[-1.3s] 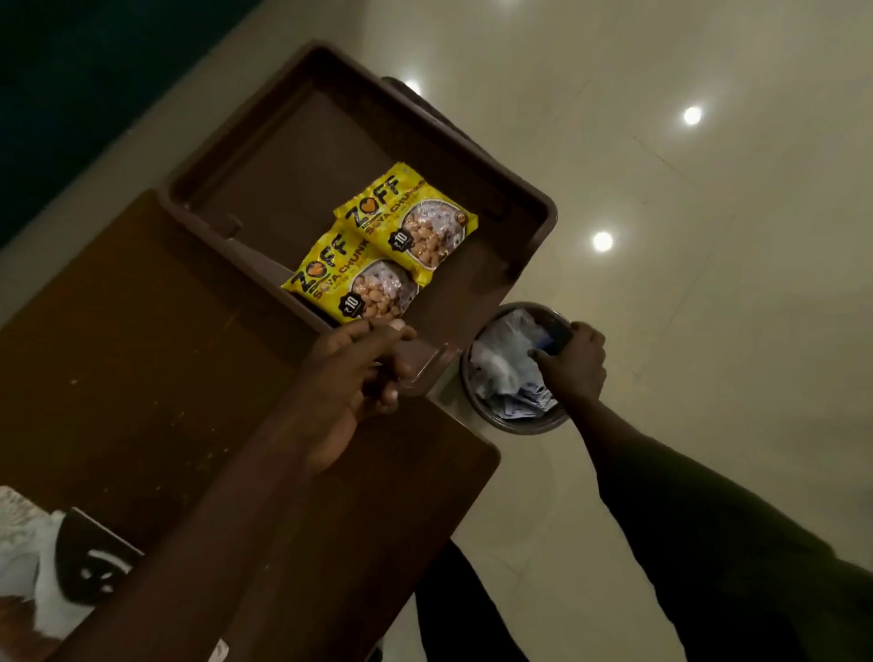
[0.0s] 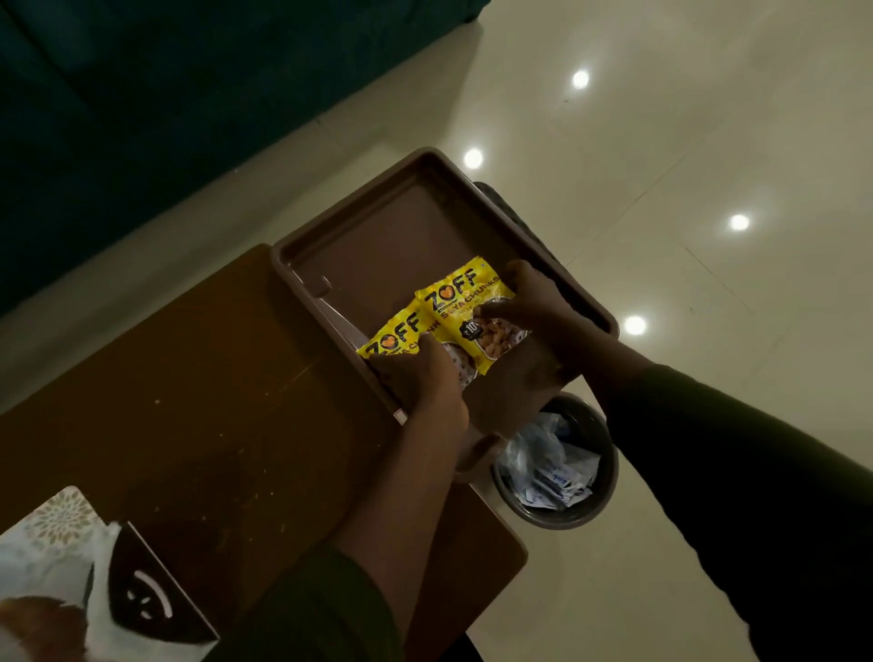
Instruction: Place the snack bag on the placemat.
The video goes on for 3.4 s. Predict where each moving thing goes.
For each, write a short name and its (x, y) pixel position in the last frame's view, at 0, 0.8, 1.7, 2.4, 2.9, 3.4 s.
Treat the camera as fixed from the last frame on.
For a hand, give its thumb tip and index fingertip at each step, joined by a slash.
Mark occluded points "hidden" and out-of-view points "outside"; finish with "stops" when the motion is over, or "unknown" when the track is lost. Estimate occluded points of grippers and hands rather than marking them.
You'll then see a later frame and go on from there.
yellow ZOFF soya chunks bag: (416, 349) (410, 331) outside outside outside outside
yellow ZOFF soya chunks bag: (476, 313) (496, 295) outside outside outside outside
left hand: (421, 333)/(383, 358) (393, 332)/(348, 307) outside outside outside outside
right hand: (477, 311)/(506, 270) (505, 289)/(512, 272) outside outside outside/(24, 613) outside

